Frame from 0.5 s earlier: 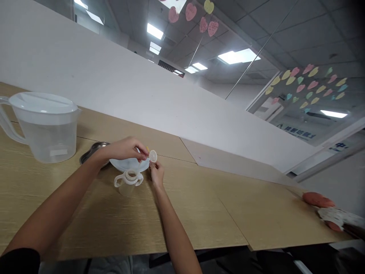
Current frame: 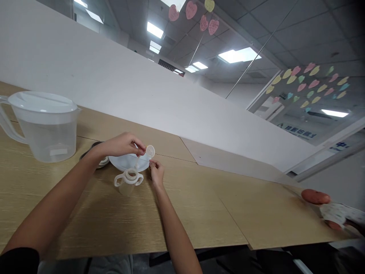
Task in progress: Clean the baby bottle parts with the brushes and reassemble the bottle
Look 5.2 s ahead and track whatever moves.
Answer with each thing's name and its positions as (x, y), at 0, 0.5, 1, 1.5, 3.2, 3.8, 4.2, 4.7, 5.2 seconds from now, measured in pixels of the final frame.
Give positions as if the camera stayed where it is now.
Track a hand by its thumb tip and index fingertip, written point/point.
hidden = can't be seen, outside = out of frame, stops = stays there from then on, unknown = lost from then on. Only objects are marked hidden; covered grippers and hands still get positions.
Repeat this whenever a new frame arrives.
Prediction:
clear silicone nipple: (150, 151) (150, 155) (132, 173) (131, 175) (131, 175) hidden hidden hidden hidden
white screw collar ring: (104, 161) (104, 161) (103, 161) (103, 161) (151, 163) (135, 170) (137, 166) (133, 171) (132, 171)
left hand: (144, 154)/(146, 157) (143, 157)/(146, 160) (131, 168)/(137, 171) (108, 160)/(109, 157) (148, 156)/(150, 157) (127, 180)/(127, 161) (128, 181)/(128, 163) (125, 181)/(127, 166) (125, 180)/(128, 167)
right hand: (151, 163)/(149, 161) (151, 163)/(149, 161) (151, 163)/(149, 161) (152, 161)/(152, 159) (143, 167)/(154, 159) (129, 179)/(137, 167) (134, 172)/(139, 163) (130, 176)/(136, 168) (132, 182)/(132, 175)

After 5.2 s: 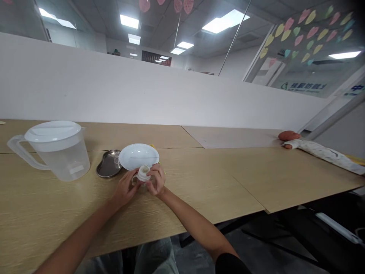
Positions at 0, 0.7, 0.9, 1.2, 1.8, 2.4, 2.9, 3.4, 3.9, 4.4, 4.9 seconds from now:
clear dome bottle cap: hidden hidden hidden hidden hidden hidden (110, 160) (111, 160) (111, 159) (112, 157) (146, 170)
left hand: (141, 182)/(140, 170) (140, 185)/(139, 165) (139, 185)/(139, 169) (142, 181)/(140, 168) (142, 183)/(137, 164) (141, 184)/(135, 164) (120, 165)/(117, 154) (120, 167)/(119, 158) (120, 165)/(118, 157) (114, 162)/(107, 151) (138, 182)/(132, 167)
right hand: (147, 182)/(145, 176) (137, 194)/(134, 193) (136, 194)/(132, 192) (150, 172)/(152, 158) (142, 176)/(145, 162) (140, 176)/(146, 166) (140, 176)/(145, 166) (139, 176)/(144, 167) (140, 176)/(144, 167) (140, 181)/(149, 164) (141, 178)/(153, 170)

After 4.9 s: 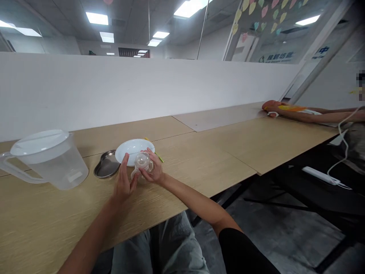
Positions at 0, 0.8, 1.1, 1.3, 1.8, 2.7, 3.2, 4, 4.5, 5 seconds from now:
clear dome bottle cap: (143, 161) (142, 162) (141, 162) (141, 161) (141, 159) (144, 159) (152, 153) (144, 153) (141, 154) (138, 154)
left hand: (137, 174)/(128, 160) (137, 172)/(136, 159) (135, 171)/(135, 160) (138, 175)/(136, 160) (142, 172)/(136, 165) stops
right hand: (140, 170)/(148, 159) (138, 170)/(146, 155) (137, 170)/(146, 155) (136, 170)/(145, 155) (136, 168)/(144, 154) (137, 166)/(144, 153) (146, 158)/(155, 145) (143, 156)/(145, 149) (133, 170)/(140, 162) (147, 162)/(143, 147)

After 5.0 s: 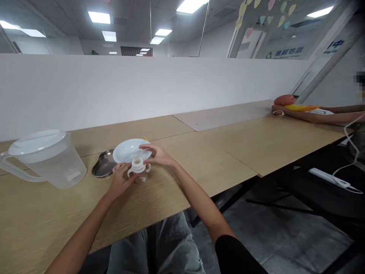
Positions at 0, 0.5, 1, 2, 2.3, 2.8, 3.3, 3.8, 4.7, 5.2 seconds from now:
white screw collar ring: (137, 163) (138, 163) (146, 149) (146, 149) (147, 150) (147, 150) (147, 148) (141, 147) (133, 145) (139, 142)
right hand: (143, 162)/(140, 148) (135, 173)/(133, 161) (144, 156)/(141, 145) (141, 155)/(145, 144) (144, 155)/(146, 145) (143, 153)/(145, 149) (144, 152)/(148, 147) (143, 152)/(141, 145) (134, 149)/(136, 145) (139, 147)/(142, 143)

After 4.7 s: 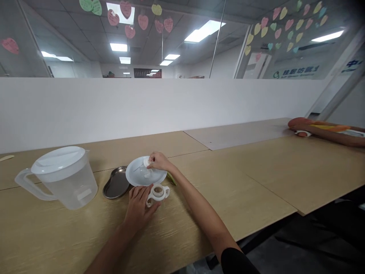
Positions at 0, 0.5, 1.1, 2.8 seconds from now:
clear baby bottle with white handles: (158, 197) (158, 197) (157, 197) (149, 201)
white screw collar ring: (147, 162) (154, 160) (156, 164) (146, 179)
right hand: (148, 168)/(150, 163) (154, 165)/(158, 161) (158, 169)/(153, 160) (168, 168)/(165, 173)

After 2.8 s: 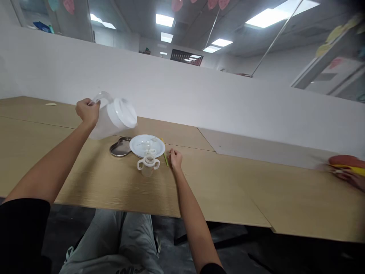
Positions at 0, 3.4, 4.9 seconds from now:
yellow sponge brush with green handle: (165, 155) (173, 145) (168, 146)

